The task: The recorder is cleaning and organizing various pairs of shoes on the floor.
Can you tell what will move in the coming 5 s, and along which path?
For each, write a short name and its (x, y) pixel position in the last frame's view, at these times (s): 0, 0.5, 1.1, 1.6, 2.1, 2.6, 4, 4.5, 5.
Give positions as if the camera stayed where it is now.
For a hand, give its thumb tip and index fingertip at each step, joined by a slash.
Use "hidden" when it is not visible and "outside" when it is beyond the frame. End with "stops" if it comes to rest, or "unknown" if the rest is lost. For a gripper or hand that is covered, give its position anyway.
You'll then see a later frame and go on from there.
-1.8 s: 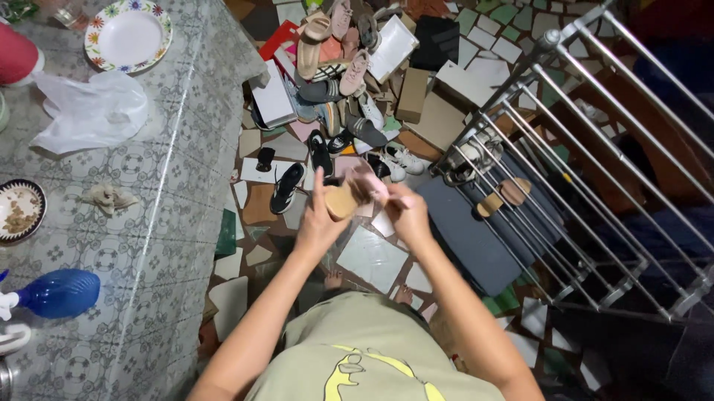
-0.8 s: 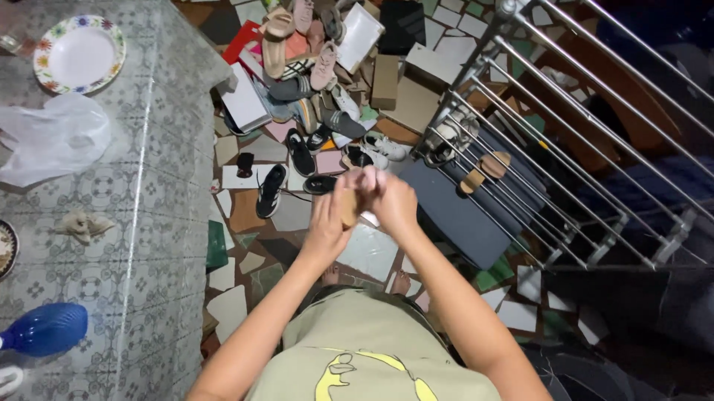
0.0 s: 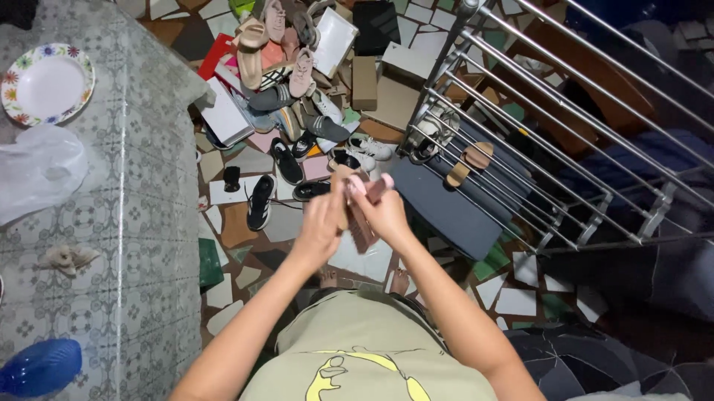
tan heeled sandal: (343, 198) (334, 202) (368, 235) (430, 213) (479, 184) (491, 176) (470, 162) (465, 165) (461, 143)
pink hand brush: (363, 206) (401, 182) (421, 266) (480, 252) (494, 221) (487, 212) stops
left hand: (334, 229)/(340, 188) (332, 229)/(296, 182) (344, 242)/(315, 217) (386, 233)/(390, 235) (433, 225)/(442, 226) (450, 207)/(463, 210) (434, 187)/(435, 186) (426, 190)/(425, 191) (426, 202)/(423, 194)
right hand: (359, 191)/(365, 195) (403, 181)/(405, 179) (415, 257)/(419, 245) (460, 268)/(460, 257) (465, 228)/(470, 222) (453, 216)/(470, 204) (443, 191)/(453, 181) (450, 195)/(457, 190) (433, 199)/(413, 201)

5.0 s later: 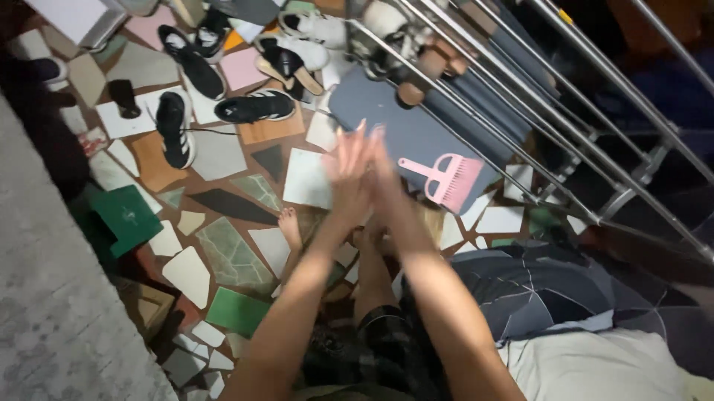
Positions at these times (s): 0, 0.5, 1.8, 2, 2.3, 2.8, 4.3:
left hand: (363, 152)/(364, 126) (218, 141)/(255, 109) (107, 67)/(57, 39) (130, 85)/(88, 61) (124, 70)/(88, 54) (85, 24)/(76, 14) outside
right hand: (383, 139)/(349, 134) (307, 132)/(288, 130) (169, 24)/(139, 21) (273, 28)/(230, 26) (345, 52)/(302, 48) (375, 67)/(340, 69) outside

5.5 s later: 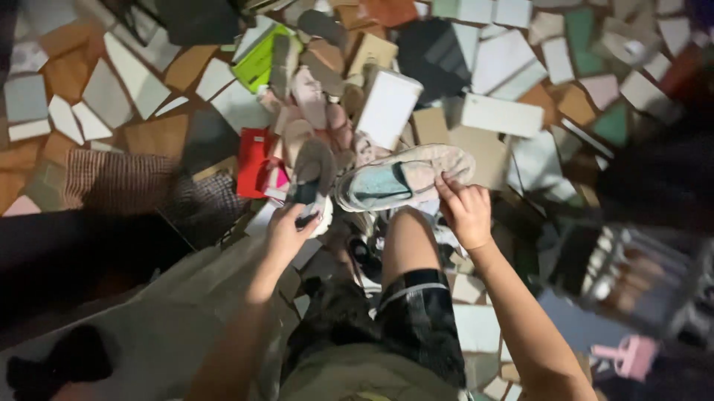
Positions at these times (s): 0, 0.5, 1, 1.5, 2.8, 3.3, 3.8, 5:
pink hand brush: (628, 356) (628, 356) (628, 356) (628, 356) (628, 356) (628, 356) (588, 353) outside
beige slip-on shoe with teal insole: (311, 182) (461, 332) outside outside (528, 325) (541, 337) stops
beige slip-on shoe with teal insole: (404, 178) (507, 346) outside (560, 372) (567, 375) (538, 365) (517, 358) outside
left hand: (317, 217)/(308, 210) (354, 263)/(352, 259) (420, 335)/(418, 330) (436, 339)/(433, 332) (442, 286)/(450, 278) (457, 310)/(472, 324) (458, 330)/(481, 342) (423, 361)/(442, 355)
right hand: (441, 200)/(436, 179) (477, 300)/(482, 279) (515, 347)/(518, 330) (527, 315)/(524, 305) (532, 359)/(530, 344) (527, 342)/(521, 334) (530, 326)/(534, 309) (500, 383)/(502, 378)

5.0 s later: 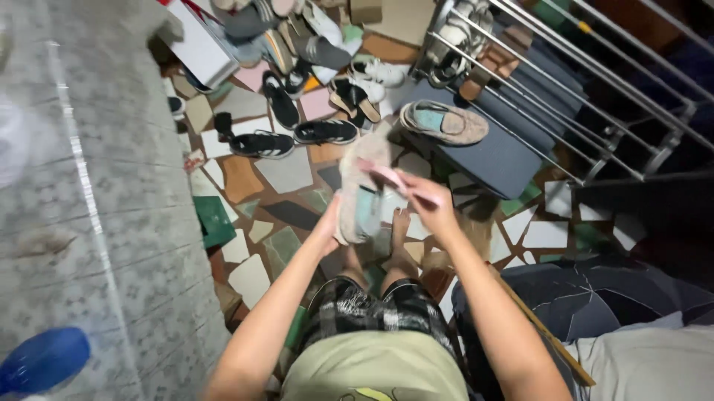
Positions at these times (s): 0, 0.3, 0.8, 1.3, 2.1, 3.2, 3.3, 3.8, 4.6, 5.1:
pink hand brush: (387, 178) (304, 215) (289, 233) (275, 211) (331, 201) (339, 151) (293, 178) (369, 49) (366, 50) (260, 144)
beige slip-on shoe with teal insole: (363, 187) (301, 198) (270, 216) (285, 208) (329, 176) (286, 152) (296, 136) (285, 143) (285, 160) (301, 180)
left hand: (338, 192)/(363, 195) (278, 206)/(308, 204) (242, 229)/(278, 224) (260, 225)/(295, 218) (307, 197)/(339, 187) (266, 184)/(289, 179) (278, 172)/(285, 178) (276, 195)/(249, 173) (283, 207)/(250, 186) (302, 213)/(252, 177)
right hand: (408, 192)/(410, 185) (341, 201)/(337, 188) (320, 215)/(301, 194) (303, 206)/(292, 193) (369, 187)/(334, 169) (364, 143)/(367, 138) (345, 143)/(341, 133) (390, 41)/(393, 11) (373, 57)/(364, 30) (323, 135)/(310, 134)

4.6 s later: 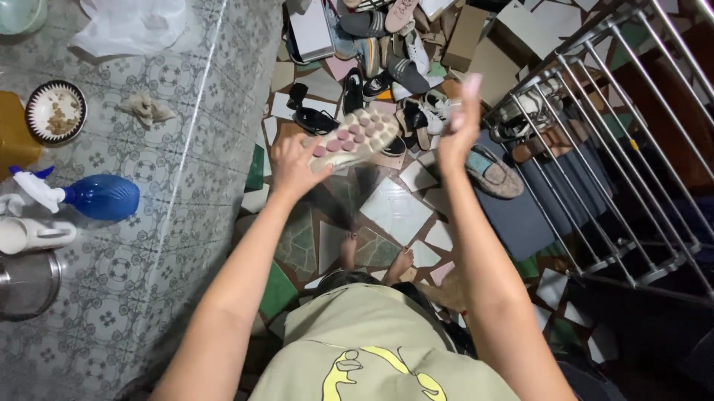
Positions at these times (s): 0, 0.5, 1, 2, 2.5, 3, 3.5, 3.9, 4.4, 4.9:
pink hand brush: (464, 100) (383, 114) (395, 164) (452, 143) (368, 162) (370, 155) (385, 170) (370, 166) (406, 171) (388, 180)
beige slip-on shoe with teal insole: (354, 138) (354, 158) (345, 157) (350, 166) (335, 142) (344, 133) (358, 134) (353, 117) (331, 105) (334, 106)
left hand: (330, 169)/(319, 141) (337, 183)/(325, 135) (329, 183)/(307, 133) (332, 191)/(302, 150) (312, 154)/(314, 159) (318, 149)/(308, 142) (321, 142)/(312, 126) (319, 133)/(315, 124) (298, 127)/(315, 122) (298, 131)/(322, 128)
right hand: (454, 108)/(459, 89) (396, 136)/(388, 130) (410, 171)/(402, 168) (432, 151)/(431, 147) (384, 179)/(383, 172) (393, 165)/(390, 158) (393, 179)/(389, 175) (403, 166)/(397, 161) (407, 187)/(404, 183) (398, 180)/(386, 168)

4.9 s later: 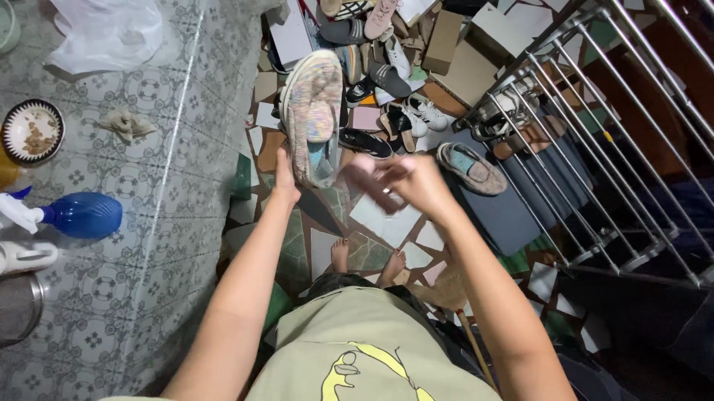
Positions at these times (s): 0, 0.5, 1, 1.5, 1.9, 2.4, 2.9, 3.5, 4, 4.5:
pink hand brush: (373, 183) (368, 179) (370, 170) (371, 167) (395, 167) (413, 188) (383, 180) (390, 153) (387, 190) (408, 176)
beige slip-on shoe with teal insole: (314, 117) (327, 92) (346, 98) (356, 96) (361, 110) (300, 88) (371, 129) (343, 146) (326, 133) (336, 129)
left hand: (280, 145)/(305, 140) (283, 119)/(300, 103) (304, 114)/(320, 106) (304, 120)/(321, 101) (306, 129)/(325, 107) (291, 101)/(309, 94) (323, 122)/(330, 119) (316, 147)/(318, 157) (297, 141)/(307, 146) (296, 138)/(333, 138)
right hand: (382, 183)/(369, 172) (394, 166)/(388, 162) (408, 159)/(400, 149) (409, 151)/(402, 140) (410, 171)/(401, 161) (429, 196)/(420, 176) (395, 197)/(385, 178) (416, 173)/(414, 165) (399, 203)/(395, 200) (431, 189)/(432, 171)

